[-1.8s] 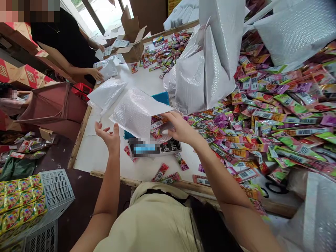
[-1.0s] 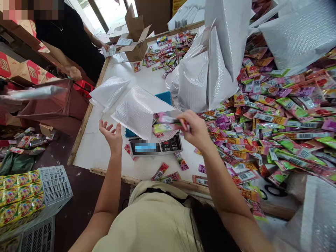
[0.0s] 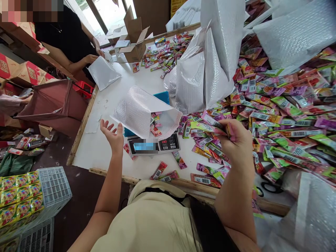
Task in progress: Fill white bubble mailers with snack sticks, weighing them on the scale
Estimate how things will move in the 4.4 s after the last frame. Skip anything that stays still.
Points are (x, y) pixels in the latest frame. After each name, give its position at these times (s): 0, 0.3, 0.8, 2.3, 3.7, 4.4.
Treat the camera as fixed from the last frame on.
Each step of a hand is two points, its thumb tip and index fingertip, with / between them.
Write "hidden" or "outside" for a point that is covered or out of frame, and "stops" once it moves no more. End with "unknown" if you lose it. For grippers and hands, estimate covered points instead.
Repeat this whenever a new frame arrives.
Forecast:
green and orange snack sticks: hidden hidden (158, 125) (216, 129) hidden hidden
red snack stick: hidden hidden hidden hidden (181, 126) (208, 130)
right hand: (217, 132)/(216, 124) (185, 133)/(183, 119) (167, 128)/(161, 126) (233, 134)/(220, 127) (194, 127)/(187, 124) (223, 133)/(214, 127)

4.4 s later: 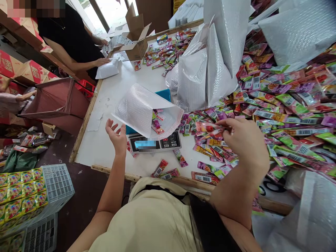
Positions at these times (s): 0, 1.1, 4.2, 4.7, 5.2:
white bubble mailer: (228, 29) (228, 29) outside outside (144, 108)
left hand: (124, 124)/(110, 119) (123, 124)/(109, 119) (107, 110)/(105, 112) (149, 92)/(169, 99) (118, 105)/(118, 106)
right hand: (225, 130)/(216, 124) (160, 127)/(153, 122) outside outside unknown

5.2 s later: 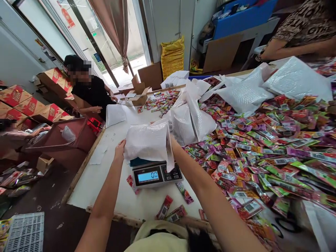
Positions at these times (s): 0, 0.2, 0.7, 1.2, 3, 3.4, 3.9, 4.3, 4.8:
left hand: (127, 139)/(126, 140) (125, 141)/(124, 141) (113, 138)/(109, 137) (115, 140)/(111, 139) (127, 150)/(126, 147) (125, 149)/(124, 148) (119, 150)/(119, 149) stops

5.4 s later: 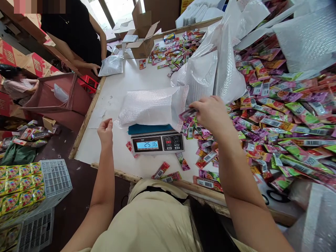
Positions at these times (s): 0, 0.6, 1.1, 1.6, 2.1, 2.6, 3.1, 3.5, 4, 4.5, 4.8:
white bubble mailer: (151, 108) (151, 108) (151, 108) (149, 105) (102, 74) (119, 62) (110, 66) stops
white bubble mailer: (229, 72) (229, 72) (229, 72) (229, 72) (229, 72) (218, 70) (194, 92) (174, 111) (158, 115) stops
left hand: (111, 121)/(111, 119) (111, 121)/(111, 119) (130, 122)/(127, 117) (169, 122)/(170, 124) (71, 48)/(65, 44) (126, 67)/(123, 67) (162, 65)/(171, 78) (119, 94)/(128, 99) (117, 107)/(115, 105) (108, 109)/(107, 108) (110, 108)/(110, 106)
right hand: (198, 111)/(189, 108) (230, 118)/(219, 112) (188, 115)/(178, 109) (174, 107)/(170, 108) (248, 122)/(248, 117) (220, 49)/(230, 38) unknown

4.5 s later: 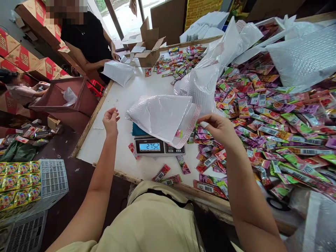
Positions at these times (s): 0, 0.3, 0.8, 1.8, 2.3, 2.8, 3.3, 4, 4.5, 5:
purple snack stick with barcode: hidden hidden hidden hidden hidden (220, 137) (225, 140) (203, 133) hidden hidden
left hand: (116, 110)/(115, 109) (119, 109)/(118, 107) (148, 113)/(150, 111) (144, 114)/(146, 113) (140, 117)/(142, 116) (141, 118)/(143, 117) (141, 118)/(144, 118) (139, 121)/(140, 120) stops
right hand: (201, 123)/(199, 121) (194, 128)/(191, 124) unknown

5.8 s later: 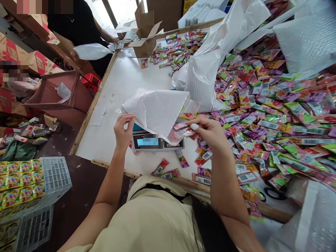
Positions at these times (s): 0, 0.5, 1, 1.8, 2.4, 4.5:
white bubble mailer: (159, 113) (160, 114) (160, 114) (158, 114) (160, 114) (105, 60)
yellow and pink snack sticks: (186, 126) (234, 138) (229, 135) hidden hidden hidden
red and pink snack stick: hidden hidden hidden hidden (226, 145) (233, 120)
left hand: (133, 119)/(135, 118) (134, 118)/(136, 118) (134, 119)/(136, 118) (129, 121)/(131, 120) (131, 121)/(133, 120) (86, 56)/(81, 58)
right hand: (189, 126)/(185, 124) (245, 139)/(244, 135) (246, 136)/(261, 129) (182, 123)/(178, 122) (232, 141)/(232, 139) (238, 124)/(236, 121)

